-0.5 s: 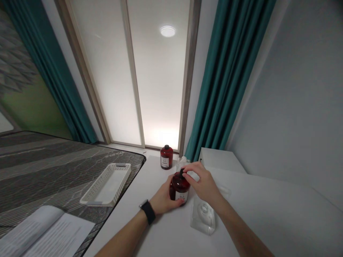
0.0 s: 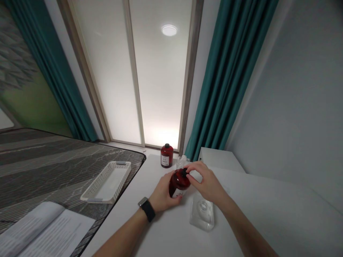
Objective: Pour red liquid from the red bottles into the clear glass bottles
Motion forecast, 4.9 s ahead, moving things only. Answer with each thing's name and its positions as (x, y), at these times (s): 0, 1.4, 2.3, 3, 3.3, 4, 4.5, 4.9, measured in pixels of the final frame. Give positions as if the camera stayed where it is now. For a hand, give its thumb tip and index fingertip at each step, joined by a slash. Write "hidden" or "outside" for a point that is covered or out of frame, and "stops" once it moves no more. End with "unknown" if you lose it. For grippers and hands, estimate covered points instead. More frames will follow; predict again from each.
red bottle with white label: (179, 184) (181, 184) (181, 186) (181, 185) (181, 189) (182, 201) (185, 196) (180, 187)
small black bottle cap: (184, 173) (192, 179) (192, 180) (193, 180) (194, 181) (196, 181) (195, 181) (182, 167)
left hand: (180, 197)/(179, 171) (177, 199)/(180, 174) (178, 200)/(180, 175) (180, 199)/(180, 174) (179, 205)/(181, 176) (180, 210)/(186, 185) (184, 206)/(184, 184) (181, 194)/(177, 174)
right hand: (189, 175)/(187, 175) (192, 183)/(190, 177) (194, 184)/(188, 177) (192, 181)/(190, 178) (193, 182)/(191, 181) (194, 181)/(191, 181) (192, 180)/(189, 180) (190, 185)/(188, 168)

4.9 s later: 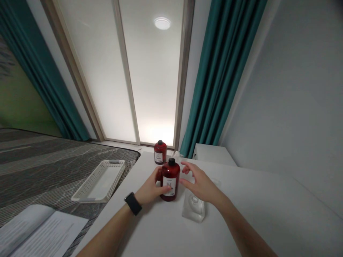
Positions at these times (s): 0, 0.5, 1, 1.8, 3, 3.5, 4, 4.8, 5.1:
red bottle with white label: (170, 181) (169, 179) (146, 170) (145, 155) (146, 149) stops
small black bottle cap: (171, 162) (170, 164) (146, 158) (145, 144) (145, 138) stops
left hand: (173, 188)/(170, 169) (172, 188)/(168, 166) (149, 177)/(146, 161) (149, 165)/(146, 154) unknown
right hand: (182, 179)/(180, 163) (180, 180)/(178, 161) (186, 172)/(182, 167) (192, 169)/(187, 170) (190, 170)/(187, 171) (197, 165)/(191, 166) (219, 185)/(213, 183) (218, 184)/(217, 177) (218, 184)/(217, 180)

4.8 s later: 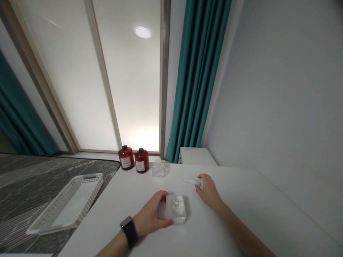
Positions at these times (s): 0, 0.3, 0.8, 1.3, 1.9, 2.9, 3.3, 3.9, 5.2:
white spray pump with tube: (197, 183) (197, 184) (196, 192) (193, 195) (174, 200) (173, 202) stops
right hand: (198, 185)/(197, 179) (198, 186)/(197, 182) (198, 192)/(197, 189) (199, 196)/(195, 192) (181, 203)/(172, 202) (181, 205)/(173, 208) (184, 212)/(171, 204) (184, 211)/(169, 198) (187, 211)/(172, 205)

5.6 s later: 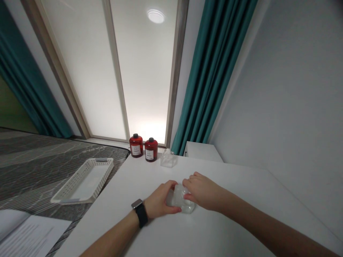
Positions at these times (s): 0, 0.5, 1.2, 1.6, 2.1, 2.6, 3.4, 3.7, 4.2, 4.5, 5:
square clear glass bottle: (184, 200) (183, 200) (184, 200) (183, 201) (185, 200) (184, 205) (189, 199) (192, 200) (191, 198) (189, 199) (187, 197)
white spray pump with tube: (185, 191) (184, 191) (185, 192) (185, 193) (185, 195) (186, 197) (190, 193) (195, 188) (194, 184) (191, 191) (189, 191)
left hand: (179, 212)/(179, 187) (179, 212)/(179, 188) (182, 212)/(180, 189) (179, 211)/(180, 188) (184, 214)/(181, 191) (185, 220)/(179, 198) (182, 209)/(183, 185) (182, 203)/(184, 183) (186, 204)/(185, 183) (182, 210)/(184, 187) (180, 209)/(182, 184)
right hand: (184, 196)/(186, 191) (184, 196)/(184, 191) (184, 195)/(184, 191) (181, 195)/(181, 191) (184, 195)/(186, 191) (183, 199)/(190, 197) (194, 214)/(192, 180) (190, 209)/(190, 188) (193, 202)/(193, 184) (191, 211)/(191, 188) (190, 210)/(190, 183)

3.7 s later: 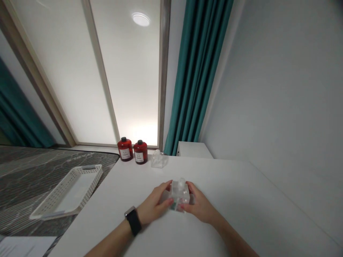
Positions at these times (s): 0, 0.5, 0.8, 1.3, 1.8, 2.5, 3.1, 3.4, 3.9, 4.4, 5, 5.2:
square clear glass bottle: (180, 196) (179, 193) (177, 195) (176, 194) (192, 186) (227, 173) (245, 161) (247, 158) (249, 156) (252, 161) stops
white spray pump with tube: (182, 184) (180, 181) (178, 187) (177, 188) (193, 180) (227, 169) (245, 159) (248, 156) (251, 155) stops
left hand: (172, 200)/(173, 181) (175, 201)/(174, 181) (172, 207)/(173, 184) (171, 206)/(172, 182) (188, 197)/(188, 180) (221, 182)/(219, 168) (241, 168)/(237, 158) (245, 164)/(241, 155) (248, 163)/(243, 154) (243, 167)/(240, 152) (231, 173)/(232, 175) (227, 173)/(228, 175)
right hand: (179, 205)/(180, 185) (182, 198)/(182, 181) (181, 207)/(180, 185) (180, 206)/(180, 181) (196, 197)/(193, 177) (235, 180)/(233, 168) (254, 176)/(255, 171) (255, 175)/(258, 171) (255, 175)/(259, 171) (255, 175)/(259, 170) (255, 176)/(252, 172) (255, 177)/(252, 173)

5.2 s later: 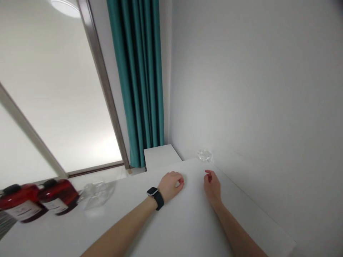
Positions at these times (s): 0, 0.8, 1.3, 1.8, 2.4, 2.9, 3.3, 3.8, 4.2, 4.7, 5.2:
square clear glass bottle with spray top: (98, 196) (98, 196) (98, 196) (102, 196) (114, 242) (103, 243) (109, 243) (108, 254) (110, 256) (110, 250) (112, 250)
left hand: (182, 183)/(183, 185) (74, 229)/(80, 230) (51, 255)/(59, 253) (56, 253)/(64, 251) outside/(102, 230) (62, 252)/(104, 239) outside/(100, 240) outside/(101, 242) outside/(103, 243) outside/(102, 238) outside/(104, 239)
right hand: (207, 176)/(205, 171) (124, 198)/(122, 195) (106, 218)/(97, 216) (100, 204)/(100, 187) outside/(115, 230) (123, 241)/(118, 225) (121, 243)/(123, 225) outside/(112, 250) (121, 251)/(116, 240) (131, 251)/(121, 231) (124, 247)/(121, 234)

